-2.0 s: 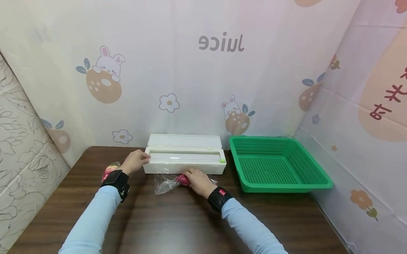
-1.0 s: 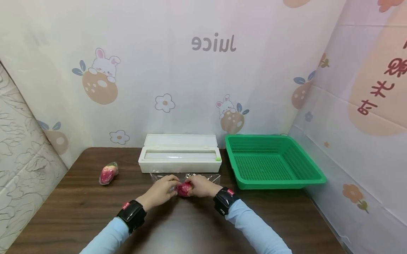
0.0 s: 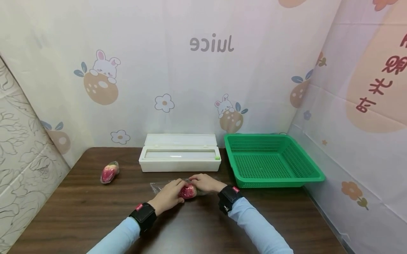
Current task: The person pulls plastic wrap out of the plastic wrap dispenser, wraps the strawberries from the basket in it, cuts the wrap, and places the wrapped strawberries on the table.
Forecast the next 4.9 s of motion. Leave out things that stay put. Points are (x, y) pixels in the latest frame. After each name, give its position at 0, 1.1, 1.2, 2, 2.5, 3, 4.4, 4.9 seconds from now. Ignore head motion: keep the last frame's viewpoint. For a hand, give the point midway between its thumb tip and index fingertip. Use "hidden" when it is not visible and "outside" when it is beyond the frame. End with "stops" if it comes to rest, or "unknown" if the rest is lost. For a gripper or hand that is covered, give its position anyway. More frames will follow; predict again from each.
red strawberry: (188, 191) (190, 191) (190, 190) (189, 190) (190, 189) (189, 187) (188, 183) (188, 183)
left hand: (192, 195) (193, 194) (193, 194) (193, 192) (193, 190) (191, 188) stops
right hand: (196, 182) (197, 183) (197, 182) (196, 186) (198, 194) (197, 188) (197, 185) (195, 185)

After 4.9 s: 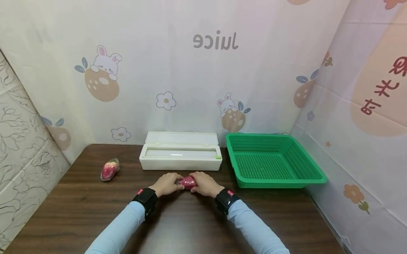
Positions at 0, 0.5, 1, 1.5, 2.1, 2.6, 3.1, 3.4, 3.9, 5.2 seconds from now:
red strawberry: (189, 182) (189, 183) (188, 182) (188, 180) (186, 180) (185, 177) (181, 178) (180, 178) (177, 180) (186, 192)
clear plastic wrap sheet: (186, 182) (184, 183) (179, 184) (184, 180) (184, 180) (184, 177) (181, 178) (180, 178) (178, 180) (188, 190)
left hand: (190, 184) (185, 182) (175, 183) (185, 178) (178, 179) (183, 166) (180, 166) (176, 168) (173, 171) (191, 187)
right hand: (196, 184) (196, 184) (195, 184) (194, 182) (193, 183) (191, 179) (187, 180) (188, 181) (185, 183) (195, 190)

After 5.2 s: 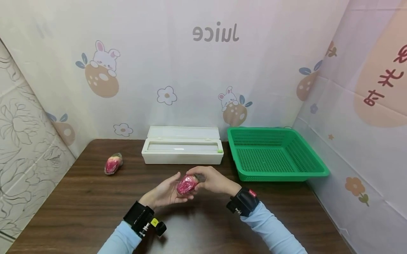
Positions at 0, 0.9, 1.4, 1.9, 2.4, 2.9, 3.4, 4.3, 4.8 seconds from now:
red strawberry: (188, 185) (185, 187) (186, 198) (185, 201) (186, 202) (187, 207) (189, 205) (190, 200) (193, 195)
clear plastic wrap sheet: (189, 183) (189, 179) (192, 186) (190, 187) (190, 189) (193, 192) (193, 191) (191, 189) (194, 192)
left hand: (193, 180) (190, 179) (193, 189) (192, 192) (193, 194) (195, 199) (196, 197) stops
right hand: (196, 183) (207, 164) (207, 165) (203, 167) (202, 171) (206, 167) (203, 166) (195, 176) (197, 173)

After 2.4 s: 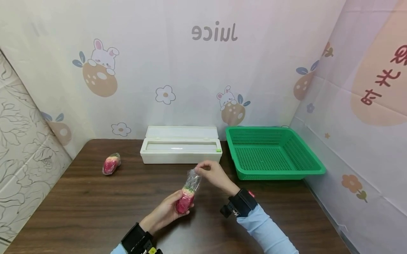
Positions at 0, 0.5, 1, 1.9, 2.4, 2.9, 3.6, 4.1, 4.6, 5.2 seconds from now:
red strawberry: (185, 201) (186, 206) (188, 205) (190, 199) (193, 195) (194, 191) (193, 187) stops
right hand: (201, 171) (205, 167) (202, 165) (195, 175) (196, 173) (196, 173) (195, 173) (195, 176) (196, 176) (199, 173)

